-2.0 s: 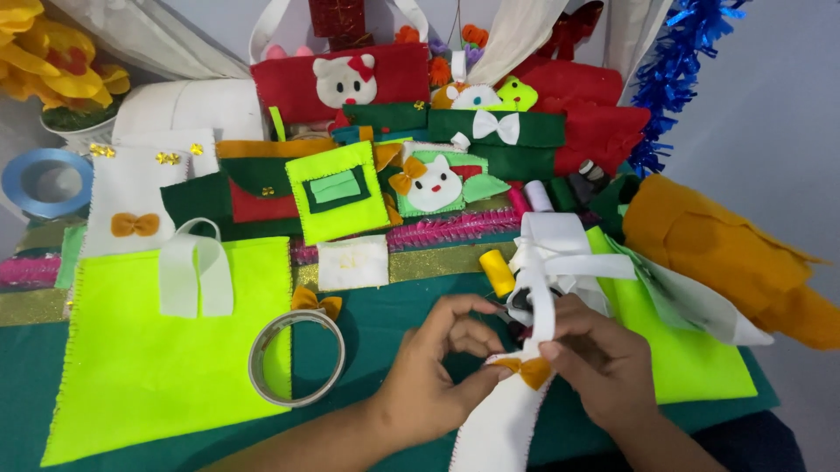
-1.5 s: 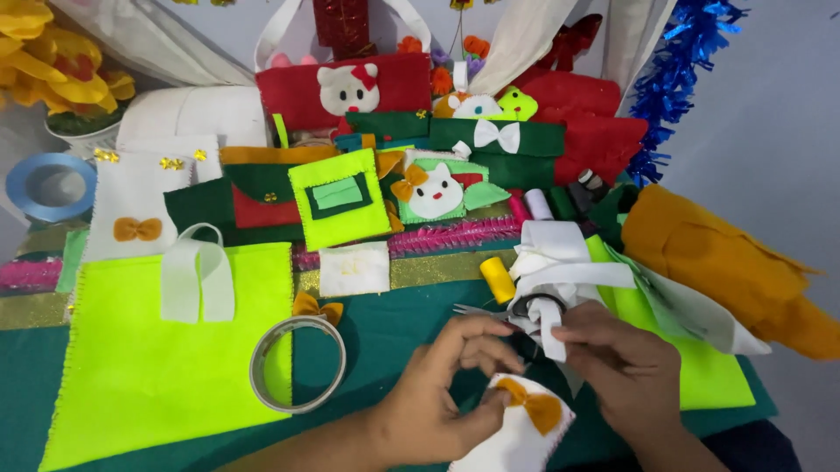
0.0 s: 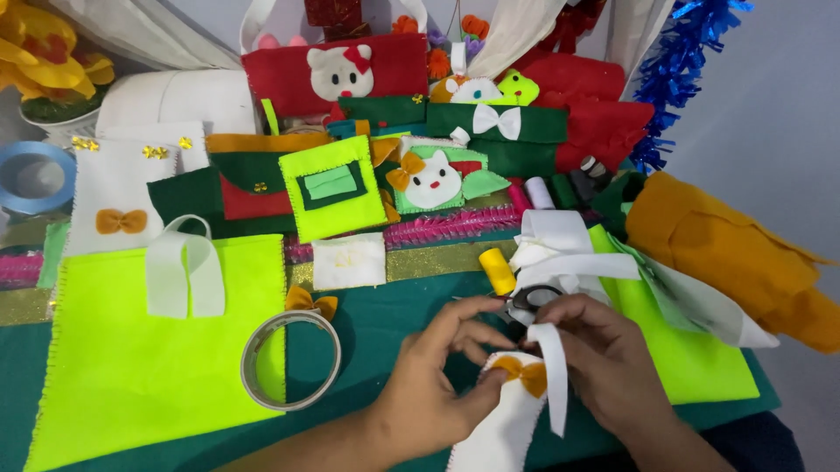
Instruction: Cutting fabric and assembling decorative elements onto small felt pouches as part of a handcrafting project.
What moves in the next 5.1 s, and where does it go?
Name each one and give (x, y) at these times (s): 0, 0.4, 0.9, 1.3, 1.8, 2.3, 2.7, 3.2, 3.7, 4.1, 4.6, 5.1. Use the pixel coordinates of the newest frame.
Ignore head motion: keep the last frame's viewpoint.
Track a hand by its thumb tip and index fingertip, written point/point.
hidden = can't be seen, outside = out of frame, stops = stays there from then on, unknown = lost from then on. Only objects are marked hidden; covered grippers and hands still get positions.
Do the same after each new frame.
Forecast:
white felt pouch with orange bow: (499, 422) (496, 422) (495, 418) (489, 412) (480, 412) (470, 407) (473, 415) (472, 413) (476, 410) (473, 408) (464, 397) (465, 389)
short white ribbon strip: (555, 367) (542, 374) (537, 384) (551, 373) (549, 378) (529, 358) (545, 328) (530, 313) (535, 307) (528, 306) (514, 321) (475, 311)
left hand: (510, 374)/(501, 302) (509, 372)/(500, 306) (512, 367)/(499, 307) (504, 355)/(496, 307) (511, 362)/(493, 306) (500, 341)/(474, 287) (510, 355)/(485, 296) (506, 351)/(481, 291) (505, 349)/(480, 291) (504, 348)/(479, 292) (487, 326)/(463, 288) (473, 314)/(469, 284)
right hand: (546, 333)/(542, 324) (534, 343)/(533, 336) (528, 350)/(529, 344) (532, 340)/(531, 336) (526, 345)/(525, 339) (528, 373)/(526, 376) (541, 341)/(530, 328) (519, 344)/(513, 331) (528, 334)/(525, 319) (521, 336)/(520, 328) (550, 340)/(528, 336) (527, 352)/(534, 343)

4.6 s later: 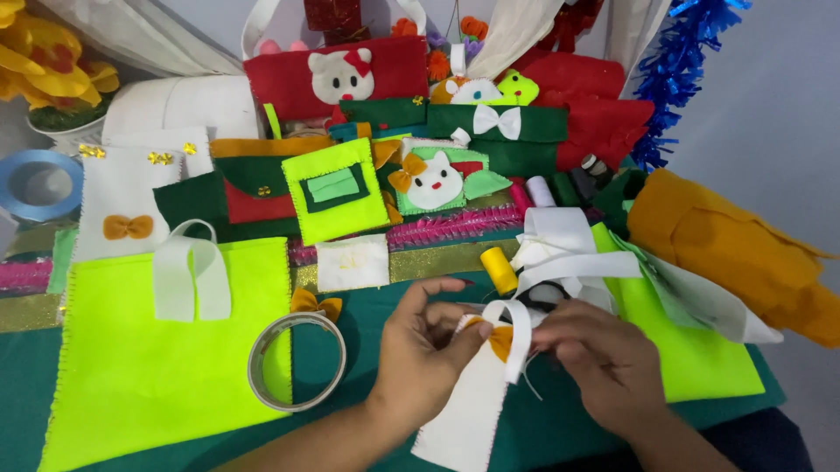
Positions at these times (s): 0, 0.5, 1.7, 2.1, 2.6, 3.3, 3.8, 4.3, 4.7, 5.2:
white felt pouch with orange bow: (469, 397) (469, 390) (464, 378) (465, 377) (466, 380) (464, 391) stops
short white ribbon strip: (517, 321) (478, 311) (462, 289) (462, 299) (466, 301) (505, 326) (510, 334) (502, 336) stops
black-handled scissors: (539, 299) (531, 310) (601, 301) (541, 324) (565, 325) (571, 384) (546, 391) (545, 394) stops
left hand: (490, 326)/(466, 289) (476, 314)/(472, 285) (459, 302)/(467, 280) (459, 303)/(467, 281) (463, 305)/(470, 284) (491, 318)/(495, 302) stops
right hand: (554, 339)/(531, 336) (530, 352)/(538, 343) (639, 332)/(626, 337) (568, 356)/(563, 345) (576, 353)/(575, 306) (567, 443)/(567, 400) (549, 449)/(545, 402) (546, 450)/(544, 405) (544, 452)/(545, 413) (548, 454)/(550, 416)

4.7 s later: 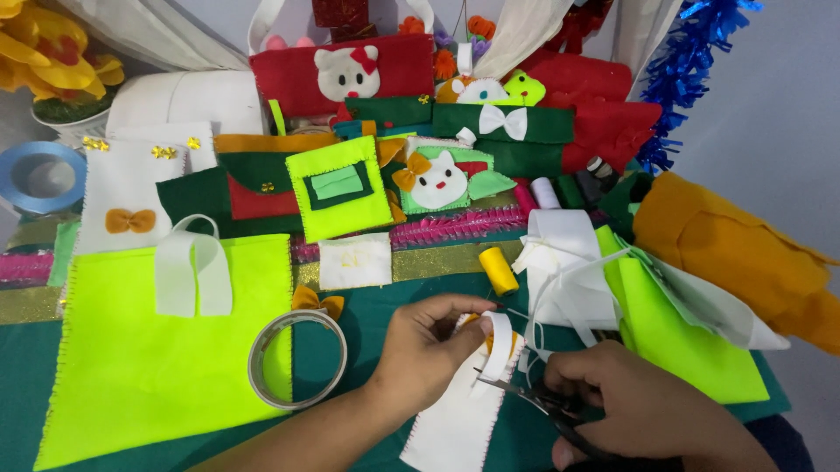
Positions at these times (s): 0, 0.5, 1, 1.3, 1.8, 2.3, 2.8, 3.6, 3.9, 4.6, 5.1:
white felt pouch with orange bow: (462, 399) (461, 398) (463, 399) (462, 399) (462, 399) (462, 395) (465, 385) (461, 374) (464, 376) (475, 394) (483, 400)
short white ribbon strip: (500, 340) (501, 339) (502, 341) (502, 340) (501, 340) (500, 335) (485, 317) (471, 297) (484, 301) (512, 329) (519, 310)
black-handled scissors: (542, 401) (545, 403) (544, 403) (544, 403) (544, 403) (546, 412) (576, 390) (528, 330) (494, 299) stops
left hand: (493, 321)/(499, 307) (494, 322)/(500, 307) (495, 324)/(502, 307) (495, 324)/(501, 309) (493, 323)/(502, 309) (493, 322)/(498, 305) (477, 308)/(481, 293) (461, 294)/(457, 279) (466, 298)/(459, 288) (494, 323)/(487, 308) (507, 347)/(494, 313)
right hand: (543, 456)/(544, 416) (547, 458)/(549, 419) (550, 460)/(557, 426) (548, 459)/(566, 424) (553, 459)/(567, 425) (559, 460)/(575, 435) (605, 418)/(561, 378) (533, 363)/(536, 345) (463, 385)/(462, 373) (517, 355)/(527, 366) (525, 324)/(539, 335)

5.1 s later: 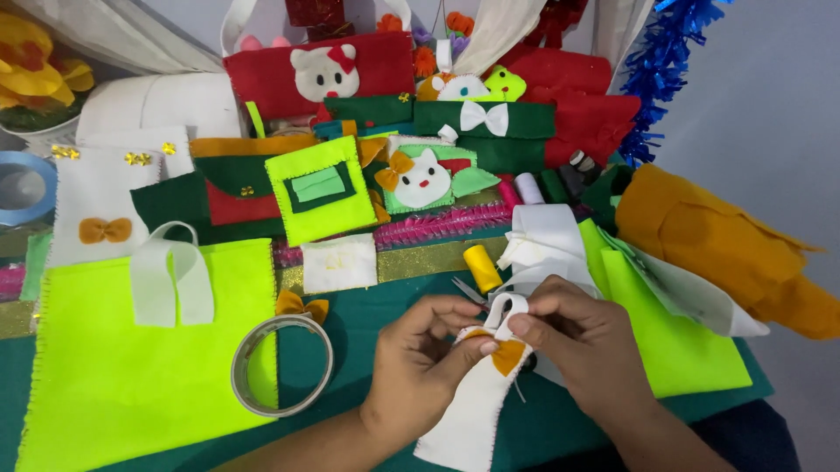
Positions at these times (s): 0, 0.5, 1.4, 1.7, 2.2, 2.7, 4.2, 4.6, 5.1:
short white ribbon strip: (505, 307) (507, 316) (510, 316) (509, 310) (506, 315) (512, 317) (514, 323) stops
right hand: (512, 321)/(526, 331) (505, 330)/(515, 335) (510, 340)/(522, 348) (511, 333)/(524, 338) (506, 337)/(516, 342) (508, 336)/(525, 338) (509, 341)/(504, 334) (511, 343)/(513, 308) (513, 327)/(511, 321)

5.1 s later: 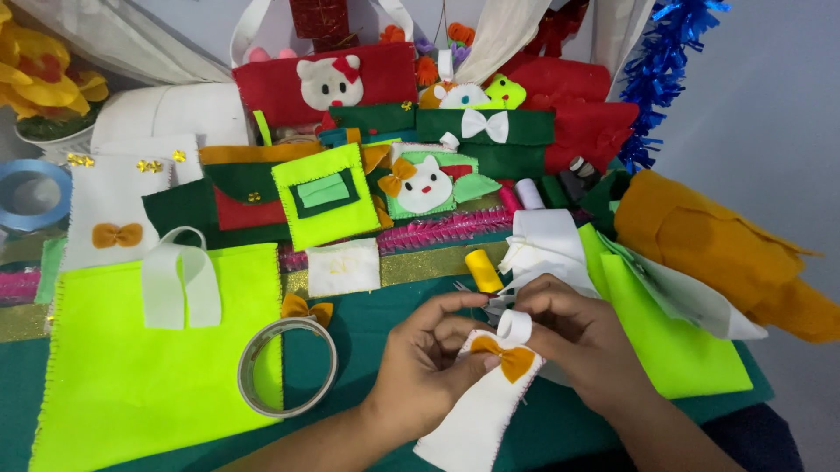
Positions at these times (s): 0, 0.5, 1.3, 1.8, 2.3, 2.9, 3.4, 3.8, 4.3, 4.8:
white felt pouch with orange bow: (479, 403) (478, 397) (472, 400) (466, 369) (460, 375) (466, 375) (466, 409) (472, 415) (466, 422) (462, 419)
short white ribbon strip: (514, 325) (514, 319) (513, 316) (441, 266) (462, 288) (449, 280) (470, 317) (460, 319) (451, 329) (447, 325)
black-handled scissors: (488, 304) (488, 304) (488, 304) (488, 304) (521, 335) (587, 338) (486, 234) (449, 234) stops
yellow thread spool: (483, 271) (483, 271) (483, 271) (483, 271) (483, 271) (483, 271) (483, 271) (483, 271) (494, 252) (476, 268)
left hand: (500, 358)/(489, 299) (496, 355)/(481, 298) (500, 356)/(483, 300) (444, 301)/(437, 253) (459, 312)/(453, 286) (453, 305)/(454, 297) (468, 339)/(465, 333) (465, 338)/(464, 342) (461, 360)/(433, 362) (454, 327)/(416, 356)
right hand: (513, 330)/(512, 323) (516, 325)/(523, 330) (507, 335)/(511, 338) (552, 318)/(550, 308) (517, 361)/(534, 330) (614, 371)/(621, 332) (533, 250)/(536, 223) (480, 260)/(474, 250) (491, 268)/(509, 246) (475, 327)/(483, 327)

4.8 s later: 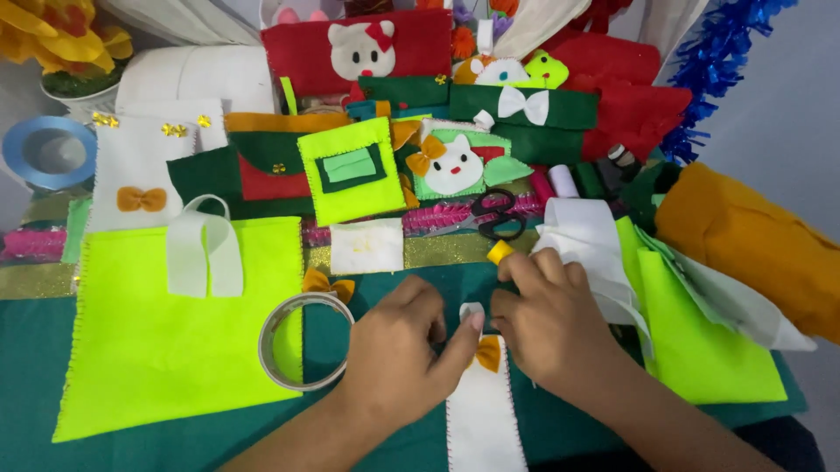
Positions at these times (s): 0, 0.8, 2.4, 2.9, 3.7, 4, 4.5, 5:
short white ribbon strip: (471, 313) (472, 312) (472, 319) (471, 318) (472, 318) (470, 319) (468, 320) (484, 334)
sewing needle with thread: hidden (624, 233) (709, 258) (776, 284) (514, 322) (498, 350) (517, 325) hidden
left hand: (478, 316)/(436, 342) (504, 359)/(480, 364) (495, 363)/(493, 367) (488, 348)/(489, 352) (489, 352)/(445, 277) (481, 360)/(446, 279) (476, 355)/(458, 285) (471, 351)/(466, 286)
right hand: (496, 316)/(504, 316) (628, 233)/(630, 250) (796, 228)/(745, 241) outside/(829, 236) (524, 320)/(508, 309) (504, 358)/(495, 355) (521, 354)/(516, 357) (500, 362)/(497, 367)

